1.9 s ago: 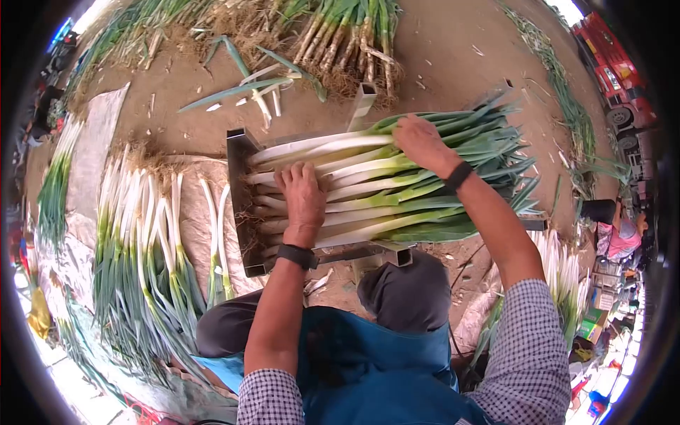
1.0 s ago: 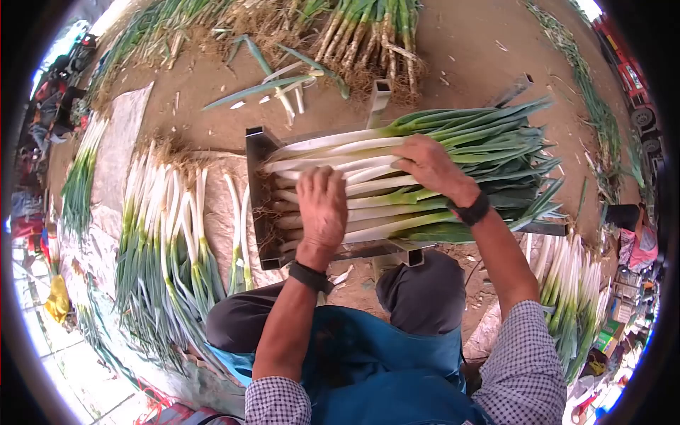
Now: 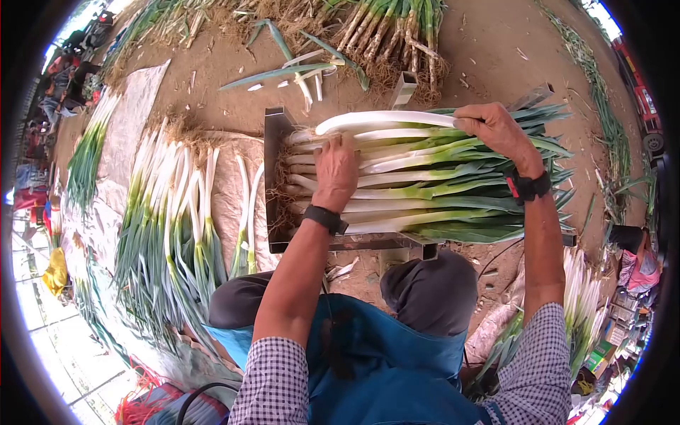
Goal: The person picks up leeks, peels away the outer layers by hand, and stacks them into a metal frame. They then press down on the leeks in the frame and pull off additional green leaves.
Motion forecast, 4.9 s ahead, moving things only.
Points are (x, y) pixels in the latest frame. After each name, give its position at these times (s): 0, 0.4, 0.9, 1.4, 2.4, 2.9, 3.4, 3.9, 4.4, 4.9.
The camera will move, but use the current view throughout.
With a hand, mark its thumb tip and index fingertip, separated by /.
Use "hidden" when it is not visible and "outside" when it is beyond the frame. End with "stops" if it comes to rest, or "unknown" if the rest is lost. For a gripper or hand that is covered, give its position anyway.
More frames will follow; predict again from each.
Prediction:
peeled leek with long white stalk: (452, 121) (399, 127) (403, 126) (405, 130) (414, 126) (408, 127) (415, 126) (409, 127) (407, 128) (403, 128)
left hand: (355, 154)/(350, 140) (344, 163)/(348, 148) (333, 146)/(332, 141) (331, 141)/(319, 127) (325, 149)/(328, 137) (319, 151)/(320, 143) (313, 146)/(313, 146) (301, 144)/(311, 142) (299, 148)/(306, 145) (245, 136)/(250, 113)
right hand: (460, 123)/(458, 119) (395, 136)/(401, 136) (404, 138)/(413, 138) (409, 167)/(413, 139) (404, 149)/(409, 136) (402, 153)/(404, 136) (403, 152)/(405, 136) (401, 151)/(401, 132) (397, 155)/(397, 135) (398, 153)/(396, 134)

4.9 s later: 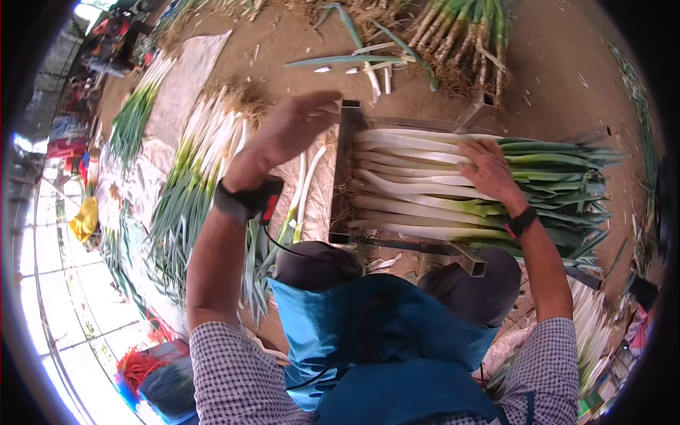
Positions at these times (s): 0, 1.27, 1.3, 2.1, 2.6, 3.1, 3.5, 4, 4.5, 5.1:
peeled leek with bushy roots: hidden (250, 200) (251, 202) (291, 213) stops
straight peeled leek: hidden (260, 194) (260, 194) (273, 197) (258, 201) (165, 202) (262, 276) hidden hidden (560, 152)
left hand: (327, 126)/(333, 104) (254, 208)/(247, 202) (255, 207)/(249, 202) (275, 201)/(268, 198) (260, 207)/(261, 200) (172, 214)/(173, 199) (253, 283)/(235, 274) outside (452, 226)/(444, 210) (424, 165)/(422, 141)
right hand: (463, 166)/(464, 146) (465, 164)/(461, 142) (465, 164)/(461, 142) (465, 163)/(461, 142) (463, 164)/(460, 142) (468, 148)/(467, 134) (259, 297)/(261, 270) unknown

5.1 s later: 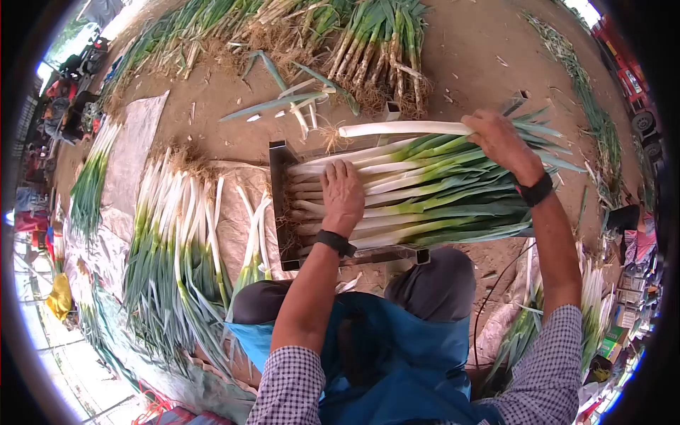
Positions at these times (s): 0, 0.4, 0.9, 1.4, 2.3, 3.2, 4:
straight peeled leek: (473, 130) (388, 144) (404, 141) (404, 144) (393, 145) stops
peeled leek with green leaves: hidden hidden hidden hidden hidden (191, 251) (218, 270)
left hand: (353, 182)/(347, 162) (355, 184)/(347, 165) (355, 185)/(348, 164) (354, 159)/(335, 144) (294, 157)/(293, 147) (197, 265)/(189, 264) (185, 270)/(180, 269)
right hand: (471, 138)/(466, 124) (401, 145)/(394, 142) (407, 143)/(406, 133) (403, 146)/(405, 142) (394, 166)/(394, 138) (403, 161)/(399, 137) (404, 160)/(399, 137)

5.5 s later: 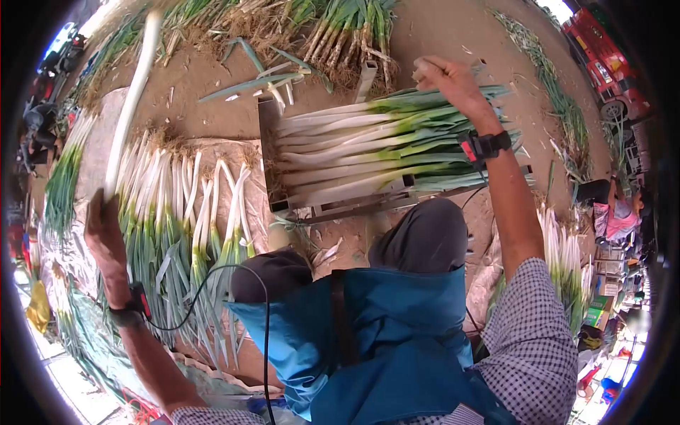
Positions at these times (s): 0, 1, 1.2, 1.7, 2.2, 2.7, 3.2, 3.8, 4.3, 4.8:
thick curved peeled leek: (109, 197) hidden hidden (407, 150) (416, 158) (396, 168) (393, 168) (392, 166) (393, 155) (411, 170)
peeled leek with long leaves: hidden hidden hidden hidden hidden hidden (409, 187) (409, 188) (418, 175) (425, 179)
left hand: (112, 201)/(103, 189) (395, 239)/(394, 223) (390, 253)/(376, 225) (358, 225)/(356, 203) (339, 180)/(342, 168) (341, 190)/(337, 180) (348, 187)/(333, 178) (357, 188)/(345, 174) (356, 184)/(346, 182) (356, 195)/(336, 189)

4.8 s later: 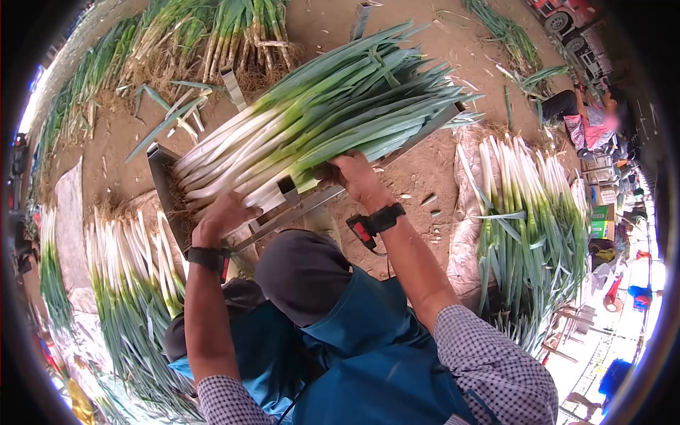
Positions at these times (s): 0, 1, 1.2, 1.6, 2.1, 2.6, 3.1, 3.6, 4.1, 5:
left hand: (258, 212)/(241, 211) (258, 213)/(242, 219) (257, 213)/(240, 218) (262, 215)/(246, 215) (262, 211)/(252, 201) (236, 212)/(227, 207) (240, 218)/(234, 205) (243, 225)/(235, 209) (171, 242)/(162, 218) (173, 299)/(169, 300)
right hand: (326, 154)/(319, 153) (354, 161)/(352, 162) (348, 145)/(346, 143) (356, 170)/(353, 155) (323, 164)/(318, 150) (305, 164)/(303, 151) (310, 169)/(308, 162) (302, 186)/(297, 179) (309, 184)/(306, 179) (301, 183)/(285, 173)

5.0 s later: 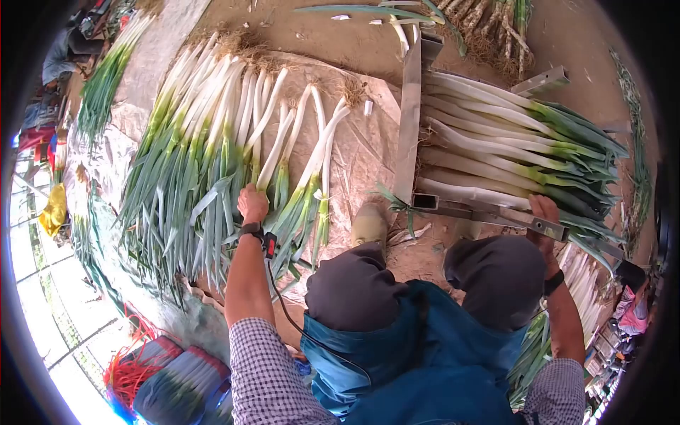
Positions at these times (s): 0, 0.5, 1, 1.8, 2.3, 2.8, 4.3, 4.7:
slim curved peeled leek: (253, 189) (141, 174) hidden (584, 211) (551, 188) hidden (535, 194) (542, 202)
left hand: (263, 189)/(255, 186) (152, 168)/(137, 154) unknown
right hand: (531, 213)/(531, 196) (530, 215)/(535, 204) (535, 220)/(536, 212) (536, 219)/(536, 207) (534, 216)/(535, 205) (534, 218)/(534, 207) (540, 220)/(541, 212) (557, 217)/(560, 211)

